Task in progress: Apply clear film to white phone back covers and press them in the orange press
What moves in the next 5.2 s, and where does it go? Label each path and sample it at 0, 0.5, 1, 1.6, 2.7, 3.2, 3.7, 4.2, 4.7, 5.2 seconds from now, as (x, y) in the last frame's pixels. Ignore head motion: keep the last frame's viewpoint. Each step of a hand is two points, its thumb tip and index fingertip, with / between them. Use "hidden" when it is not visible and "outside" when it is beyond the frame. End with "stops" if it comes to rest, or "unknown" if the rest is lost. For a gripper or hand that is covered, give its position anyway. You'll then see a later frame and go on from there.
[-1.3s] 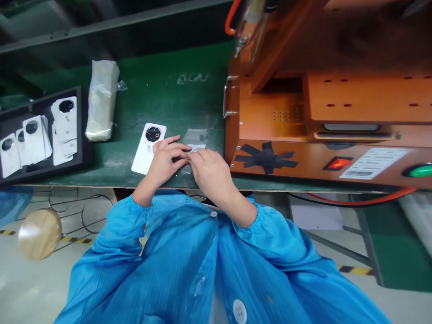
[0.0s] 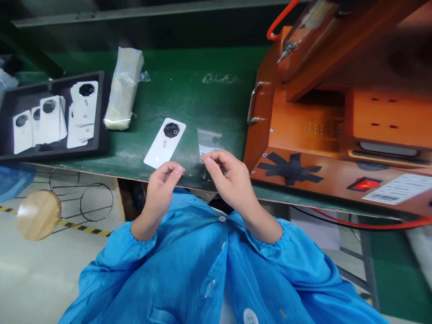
white phone back cover: (165, 143) (167, 144) (184, 170) (184, 170) (182, 170) (177, 176) hidden outside outside outside
white phone back cover: (388, 148) hidden hidden hidden hidden hidden hidden hidden hidden outside
small clear film piece: (193, 167) (193, 162) (178, 155) (178, 155) (177, 156) hidden hidden hidden hidden hidden
left hand: (181, 166)/(183, 173) (166, 168)/(170, 152) (193, 195)/(192, 178) (191, 192)/(192, 178) (190, 192)/(192, 179) (172, 185)/(179, 184) (187, 161)/(190, 157) (188, 159)/(190, 159) (320, 163)/(310, 124) outside
right hand: (207, 159)/(202, 164) (201, 158)/(202, 165) (186, 149)/(186, 155) (184, 151)/(185, 156) (181, 151)/(186, 146) (185, 195)/(182, 185) unknown

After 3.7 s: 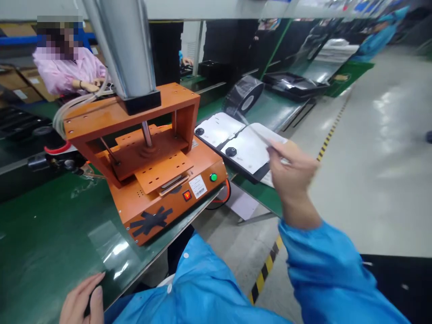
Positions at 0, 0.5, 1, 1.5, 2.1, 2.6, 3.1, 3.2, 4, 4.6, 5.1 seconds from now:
white phone back cover: (271, 141) (208, 137) (216, 135) (215, 175) (184, 175) (160, 174) (165, 175) (166, 175) stops
white phone back cover: hidden hidden hidden (176, 160) (177, 197) (161, 274) (173, 271) (179, 260) (181, 246) (173, 243) (228, 196)
left hand: (98, 286)/(102, 275) (95, 286)/(103, 278) (142, 233)/(131, 211) (177, 162)/(175, 158) (166, 195)/(167, 198) (154, 279)/(158, 291) (162, 283)/(165, 297) (167, 273)/(169, 282) (169, 256)/(169, 265) (163, 252)/(161, 264) (161, 258)/(162, 237)
right hand: (268, 148)/(261, 141) (220, 144)/(208, 144) (229, 129)/(222, 126) (235, 190)/(223, 185) (183, 170)/(177, 172) (175, 183)/(169, 175) unknown

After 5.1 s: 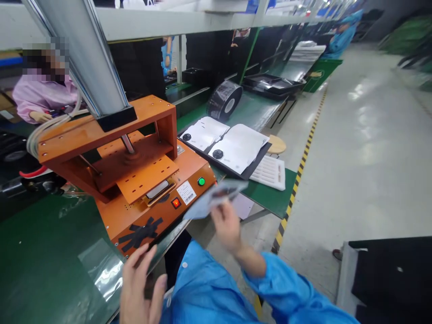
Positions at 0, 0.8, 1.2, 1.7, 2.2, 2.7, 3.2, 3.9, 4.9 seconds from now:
white phone back cover: (215, 200) (194, 139) (196, 142) hidden hidden hidden hidden hidden hidden
small clear film piece: hidden hidden hidden hidden hidden (103, 279) (91, 317) outside outside
left hand: (154, 271)/(153, 249) (107, 287)/(109, 281) (111, 286)/(113, 281) (72, 303)/(80, 295) (111, 267)/(106, 252) (101, 275)/(101, 279) (119, 276)/(100, 249) outside outside
right hand: (211, 202)/(208, 198) (198, 136)/(196, 134) (199, 143)/(200, 139) unknown

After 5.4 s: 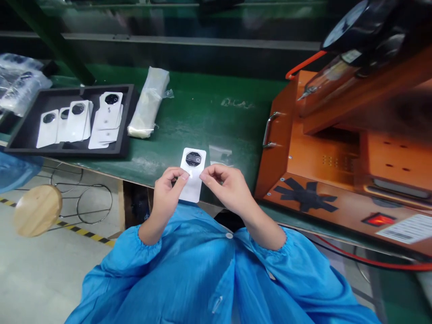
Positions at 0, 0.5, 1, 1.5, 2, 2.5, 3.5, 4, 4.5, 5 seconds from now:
white phone back cover: hidden hidden hidden hidden hidden hidden hidden outside (407, 166) (241, 206)
white phone back cover: (192, 175) (188, 174) (192, 175) (192, 175) (192, 175) (192, 175) (306, 254) outside outside (418, 145)
small clear film piece: (194, 176) (189, 173) (194, 161) (195, 161) (194, 161) (193, 160) hidden hidden hidden hidden
left hand: (185, 173)/(186, 177) (181, 175)/(183, 176) (194, 197)/(188, 175) (195, 197)/(188, 174) unknown
right hand: (199, 174)/(201, 180) (193, 172)/(198, 179) (201, 155)/(203, 162) (202, 156)/(201, 161) (201, 156)/(201, 161) (202, 155)/(202, 160) (342, 302)/(303, 268) outside outside/(430, 196) (431, 172)/(395, 152)

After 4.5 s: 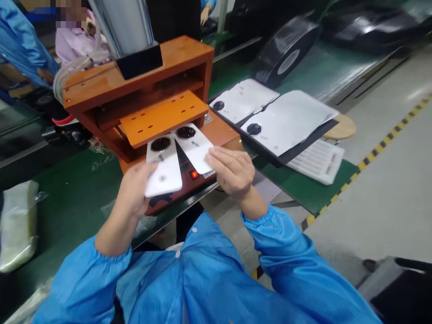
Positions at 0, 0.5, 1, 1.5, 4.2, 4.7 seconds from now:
white phone back cover: (163, 166) (133, 250) (141, 249) (181, 222) hidden hidden
white phone back cover: (197, 148) (170, 147) hidden hidden hidden hidden
left hand: (161, 161)/(157, 165) (130, 249)/(137, 249) (135, 249)/(144, 251) (170, 232)/(168, 242) (116, 235)/(120, 232) outside
right hand: (209, 163)/(198, 158) (185, 152)/(174, 151) unknown

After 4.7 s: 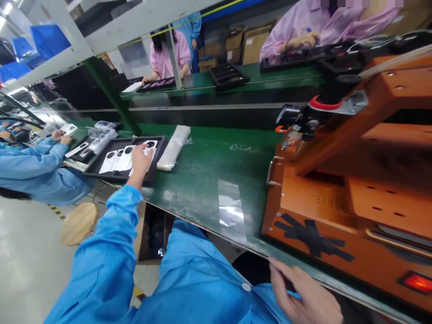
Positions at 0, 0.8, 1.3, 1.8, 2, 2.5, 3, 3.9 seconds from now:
white phone back cover: (148, 153) (196, 183) stops
small clear film piece: hidden hidden hidden hidden hidden (225, 202) (226, 221) (214, 207)
left hand: (156, 153)/(155, 153) (184, 181)/(180, 170) (233, 195)/(238, 180) (224, 204)/(231, 185) (225, 204)/(232, 188) (220, 196)/(222, 199) (234, 213)/(240, 182) (209, 204)/(208, 210)
right hand: (272, 265)/(267, 262) (235, 253)/(234, 237) (236, 276)/(238, 258) (233, 200)/(230, 184) (233, 204)/(230, 187) (230, 202)/(226, 196) (235, 219)/(229, 218) (220, 203)/(221, 208)

